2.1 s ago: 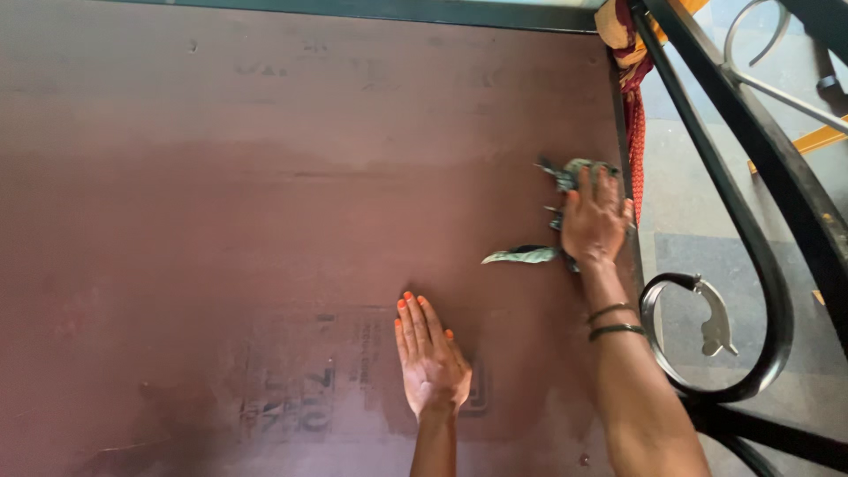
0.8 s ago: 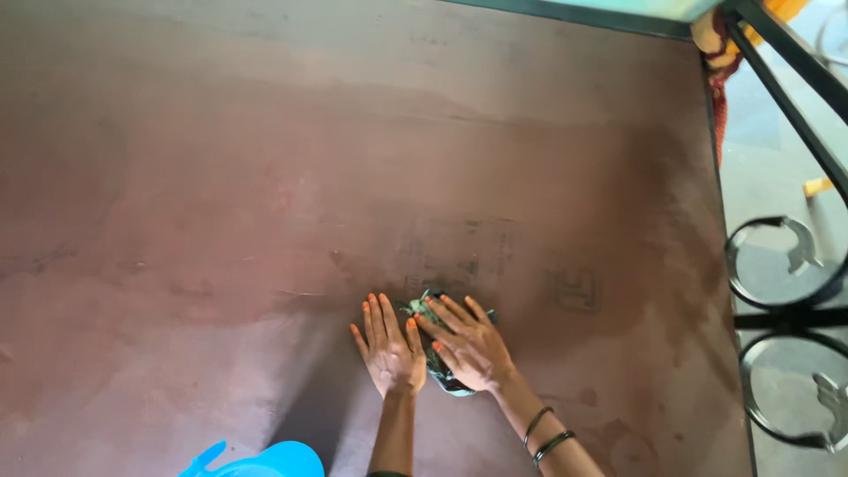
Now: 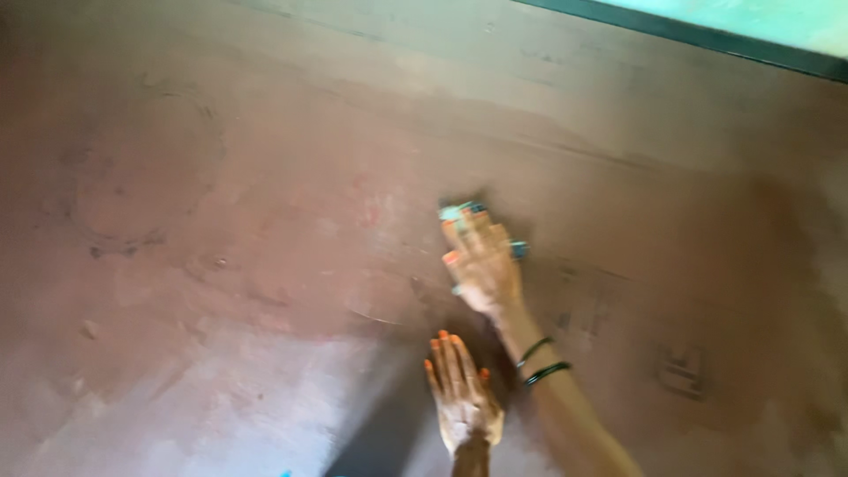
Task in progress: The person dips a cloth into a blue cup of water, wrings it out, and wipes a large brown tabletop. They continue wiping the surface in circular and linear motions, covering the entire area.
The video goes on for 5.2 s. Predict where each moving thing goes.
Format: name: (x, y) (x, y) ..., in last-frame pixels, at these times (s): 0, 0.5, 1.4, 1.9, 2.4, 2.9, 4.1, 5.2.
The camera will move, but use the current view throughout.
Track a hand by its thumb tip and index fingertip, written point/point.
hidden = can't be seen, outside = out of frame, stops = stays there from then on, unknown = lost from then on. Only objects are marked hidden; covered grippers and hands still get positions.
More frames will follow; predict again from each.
grey-green patterned cloth: (474, 238) (581, 340) (758, 411) (735, 352) (734, 354) (731, 340) (725, 328) (677, 158)
left hand: (483, 368)/(452, 337) (472, 375)/(444, 343) (587, 418)/(563, 370) (586, 424)/(565, 375) (587, 421)/(564, 372) (565, 375)/(545, 345) (539, 242)/(514, 207) (535, 231)/(516, 203)
right hand: (448, 258)/(451, 223) (561, 358)/(564, 320) (711, 404)/(743, 374) (700, 345)/(717, 310) (701, 344)/(715, 310) (699, 338)/(711, 304) (697, 336)/(711, 305) (669, 148)/(692, 129)

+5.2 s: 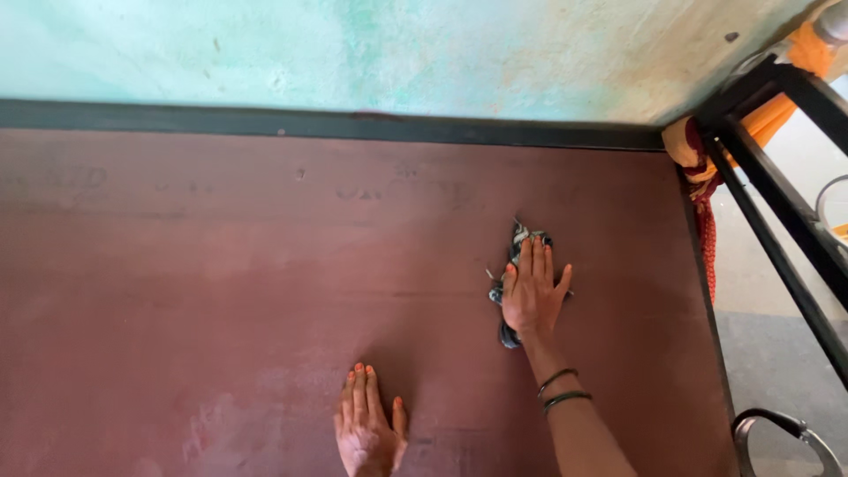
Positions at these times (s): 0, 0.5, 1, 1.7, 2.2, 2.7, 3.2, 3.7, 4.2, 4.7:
grey-green patterned cloth: (522, 276) (524, 281) (421, 234) (508, 216) (516, 236) (457, 262) (456, 219) (521, 178) (608, 219) (482, 217)
left hand: (392, 394)/(366, 365) (408, 309)/(376, 279) (408, 308)/(378, 277) (405, 302)/(376, 273) (403, 302)/(371, 273) (406, 305)/(376, 276) (442, 257)/(423, 227) (451, 260)/(434, 229) stops
right hand: (511, 268)/(530, 241) (511, 273)/(531, 243) (399, 234)/(410, 200) (496, 199)/(510, 175) (504, 225)/(526, 204) (444, 264)/(443, 233) (443, 219)/(444, 188) (508, 164)/(514, 139) (604, 205)/(622, 189) (471, 219)/(475, 188)

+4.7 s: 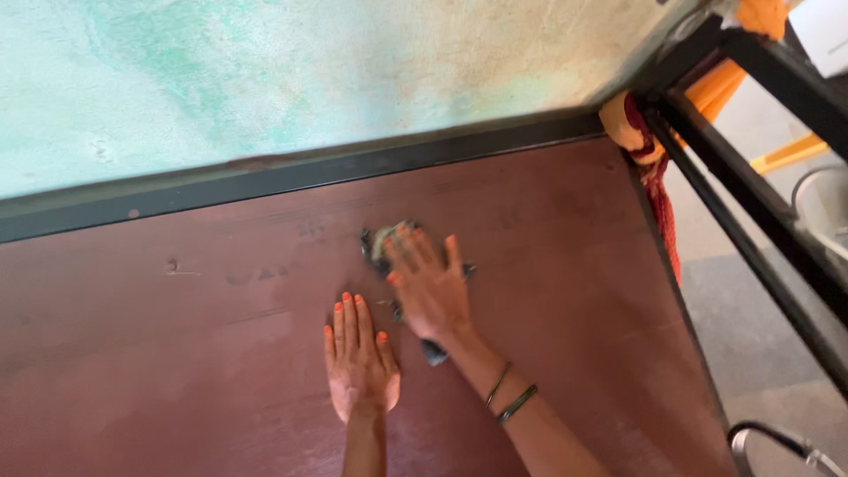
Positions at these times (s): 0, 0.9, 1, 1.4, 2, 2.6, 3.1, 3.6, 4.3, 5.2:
grey-green patterned cloth: (411, 273) (626, 238) (636, 265) (481, 296) (333, 325) (203, 317) (143, 331) (66, 346) (309, 199) (142, 324)
left hand: (379, 335)/(356, 299) (386, 333)/(361, 298) (385, 334)/(359, 300) (384, 336)/(354, 302) (161, 434)/(88, 434) (155, 437)/(95, 430) (152, 443)/(97, 428) (156, 435)/(101, 425) (154, 435)/(98, 426) (146, 450)/(86, 437)
right hand: (398, 278)/(396, 238) (618, 228)/(650, 207) (632, 261)/(667, 241) (455, 290)/(476, 272) (321, 339)/(305, 300) (174, 336)/(187, 279) (174, 281)/(174, 257) (55, 396)/(31, 357) (287, 218)/(310, 193) (177, 342)/(141, 324)

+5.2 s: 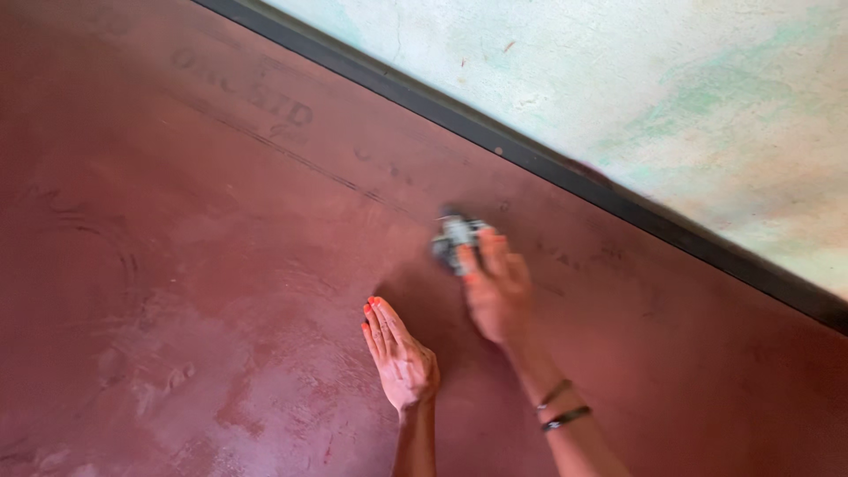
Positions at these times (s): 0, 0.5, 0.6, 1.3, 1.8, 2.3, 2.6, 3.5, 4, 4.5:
grey-green patterned cloth: (464, 246) (403, 260) (396, 259) (411, 260) (271, 200) (394, 156) (432, 149) (376, 149) (338, 191) (252, 219)
left hand: (404, 338)/(378, 302) (411, 338)/(382, 304) (407, 341)/(381, 307) (256, 302)/(216, 273) (253, 308)/(214, 277) (247, 304)/(208, 274) (245, 301)/(201, 273) (247, 315)/(201, 287) (240, 312)/(192, 287) (239, 314)/(195, 291)
right hand: (474, 274)/(470, 247) (425, 298)/(416, 266) (411, 295)/(403, 262) (418, 293)/(423, 256) (261, 240)/(261, 207) (392, 183)/(397, 148) (409, 163)/(429, 136) (376, 176)/(379, 140) (331, 231)/(337, 190) (255, 248)/(253, 211)

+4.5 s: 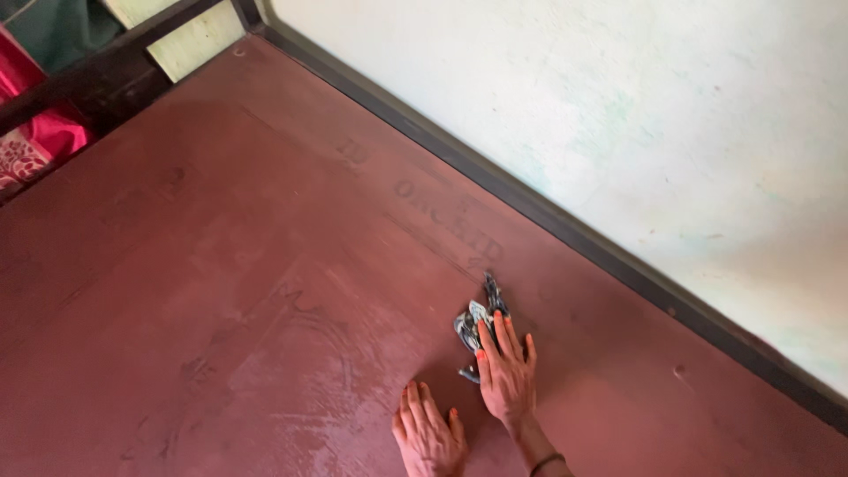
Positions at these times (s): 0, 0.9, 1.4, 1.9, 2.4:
grey-green patterned cloth: (482, 326) (467, 256) (347, 283) (529, 246) (335, 225)
left hand: (451, 406)/(419, 377) (375, 332)/(350, 304) (372, 346)/(346, 311) (374, 338)/(348, 310) (375, 343)/(342, 320)
right hand: (481, 351)/(485, 319) (461, 275)/(468, 248) (356, 308)/(347, 281) (523, 248)/(540, 229) (334, 253)/(332, 226)

